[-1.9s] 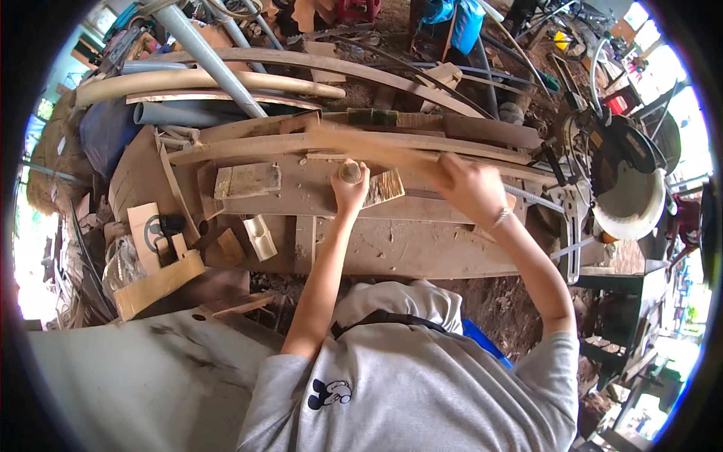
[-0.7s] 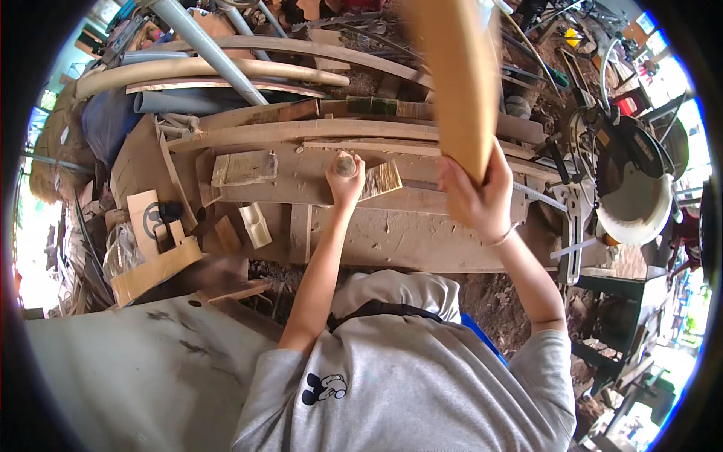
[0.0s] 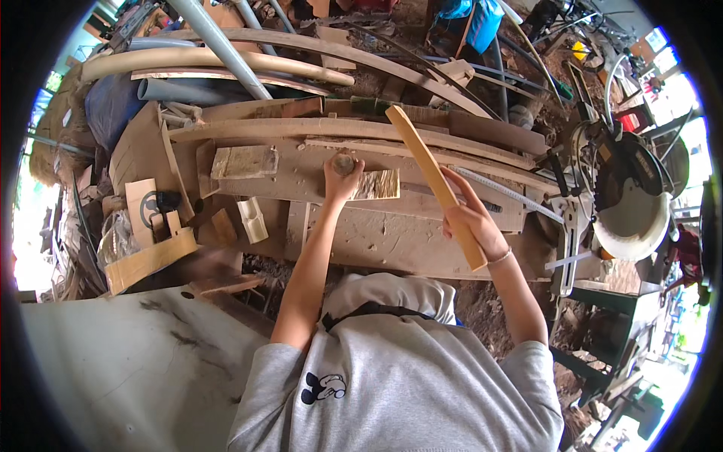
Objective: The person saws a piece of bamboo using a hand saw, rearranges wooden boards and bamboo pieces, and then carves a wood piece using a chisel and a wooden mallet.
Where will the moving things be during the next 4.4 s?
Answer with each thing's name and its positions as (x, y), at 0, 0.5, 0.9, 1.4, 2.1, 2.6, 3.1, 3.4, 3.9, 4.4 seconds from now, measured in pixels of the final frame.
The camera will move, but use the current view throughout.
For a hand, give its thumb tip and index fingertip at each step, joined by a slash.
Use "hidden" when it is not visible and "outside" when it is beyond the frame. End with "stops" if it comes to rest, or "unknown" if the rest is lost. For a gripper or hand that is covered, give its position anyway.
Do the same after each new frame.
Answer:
wooden-handled chisel: (343, 165) (346, 165) (347, 166) (349, 167) (346, 172) (347, 173) (352, 172) (349, 175) (347, 174) (328, 168)
long wooden mallet stick: (438, 184) (434, 102) (373, 171) (430, 85) (388, 164) (379, 125) (394, 151) (516, 143) (413, 227) (408, 236)
left hand: (359, 160)/(354, 165) (361, 159)/(355, 166) (364, 159)/(357, 167) (363, 162)/(356, 167) (361, 164)/(354, 170) (362, 167)/(355, 173) (367, 167)/(361, 172) (363, 170)/(355, 175) (362, 168)/(357, 173) (337, 153)/(332, 156)
right hand: (450, 215)/(443, 177) (439, 192)/(454, 155) (437, 195)/(440, 168) (448, 175)/(466, 155) (437, 210)/(448, 192) (421, 211)/(437, 192) (417, 216)/(426, 204) (417, 215)/(430, 201) (426, 264)/(437, 266) (418, 273)/(428, 276)

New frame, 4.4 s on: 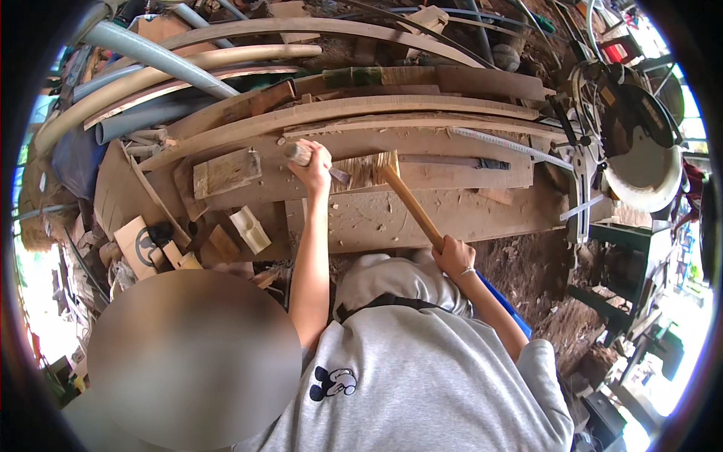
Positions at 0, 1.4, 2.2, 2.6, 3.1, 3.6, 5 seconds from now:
wooden-handled chisel: (315, 163) (378, 180) (359, 151) (306, 151) (348, 174) (289, 168) (329, 146)
long wooden mallet stick: (416, 211) (456, 203) (448, 214) (444, 210) (433, 208) (440, 186) (421, 209)
small chiselled wood block: (364, 172) (369, 177) (374, 185) (374, 185) (379, 166) (374, 174) (374, 174)
left hand: (321, 144)/(316, 148) (373, 198)/(379, 175) (370, 151)/(364, 145) (323, 153)/(300, 147) (363, 184)/(359, 158) (291, 135)/(288, 148) (344, 127)/(338, 140)
right hand: (434, 249)/(444, 249) (458, 246)/(470, 249) (456, 252)/(465, 255) (453, 250)/(464, 250) (445, 249)/(459, 248) (447, 230)/(458, 226) (435, 249)/(445, 242)

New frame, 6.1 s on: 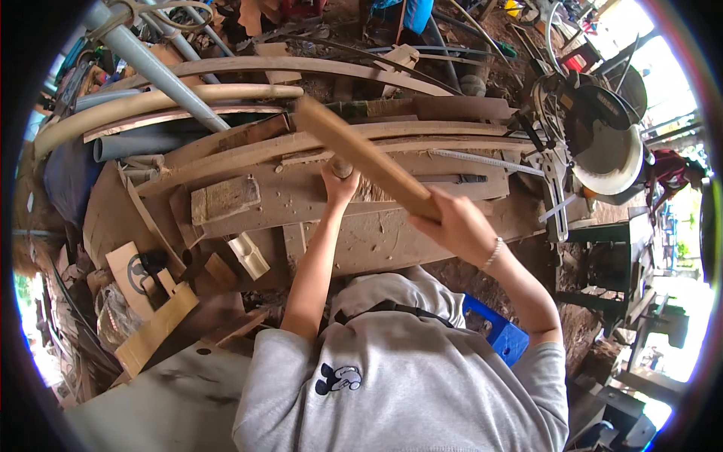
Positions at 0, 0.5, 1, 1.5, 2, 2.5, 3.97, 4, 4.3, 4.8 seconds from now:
wooden-handled chisel: (341, 167) (342, 169) (343, 169) (344, 169) (344, 168) (341, 171) (324, 162) (322, 161) (312, 166) (334, 174)
long wooden mallet stick: (373, 162) (437, 120) (377, 185) (391, 142) (516, 107) (388, 177) (408, 228) (408, 228) (405, 234) (392, 223)
left hand: (356, 158)/(352, 164) (356, 161)/(351, 167) (356, 157)/(354, 164) (357, 162)/(353, 169) (355, 164)/(352, 169) (362, 163)/(356, 166) (334, 151)/(333, 155) (332, 149)/(331, 154) (307, 146)/(305, 152) (329, 155)/(327, 163)
right hand: (416, 216)/(426, 198) (431, 215)/(443, 193) (424, 226)/(430, 212) (447, 211)/(454, 188) (455, 198)/(458, 192) (428, 225)/(435, 208) (426, 264)/(437, 263) (425, 264)/(436, 264) (417, 273)/(427, 273) (401, 263)/(412, 267)

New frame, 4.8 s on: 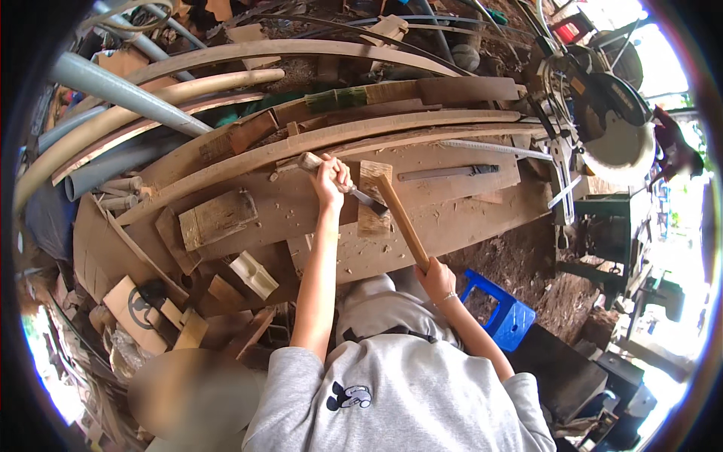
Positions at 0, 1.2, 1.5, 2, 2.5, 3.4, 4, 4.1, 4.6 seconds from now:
wooden-handled chisel: (340, 182) (336, 194) (279, 153) (361, 204) (324, 211) (320, 182) (312, 184) (312, 185) (320, 185)
long wooden mallet stick: (404, 224) (449, 202) (442, 210) (450, 205) (441, 217) (412, 221) (405, 225) (403, 223) (403, 218)
small chiselled wood block: (375, 198) (394, 201) (394, 201) (394, 201) (388, 205) (373, 204) (367, 201) stops
left hand: (332, 160)/(331, 170) (353, 195)/(348, 199) (258, 90)/(252, 107) (380, 217)/(347, 199) (327, 218)/(309, 201) (326, 184)/(312, 185) (322, 161)/(317, 171) (321, 160)/(315, 174) (331, 162)/(326, 174)
right hand: (417, 266)/(428, 269) (462, 243)/(467, 245) (460, 247)/(465, 244) (466, 244)/(470, 243) (463, 251)/(471, 250) (433, 256)/(442, 250) (421, 268)/(429, 257) (420, 267)/(428, 256) (422, 258)/(429, 251)

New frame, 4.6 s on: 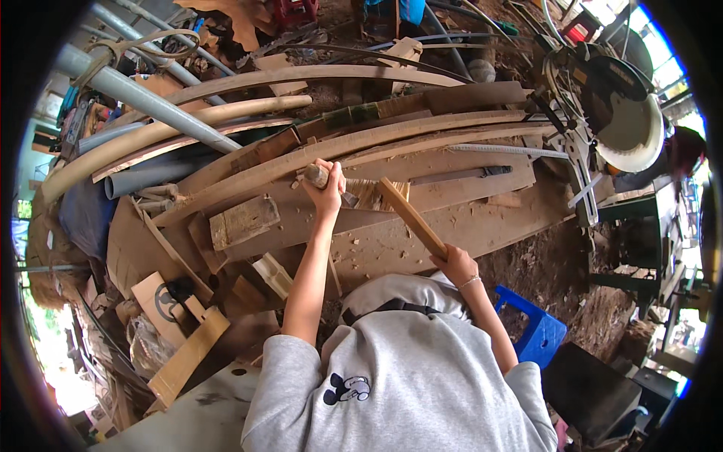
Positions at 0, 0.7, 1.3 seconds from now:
wooden-handled chisel: (328, 184) (329, 182) (333, 169)

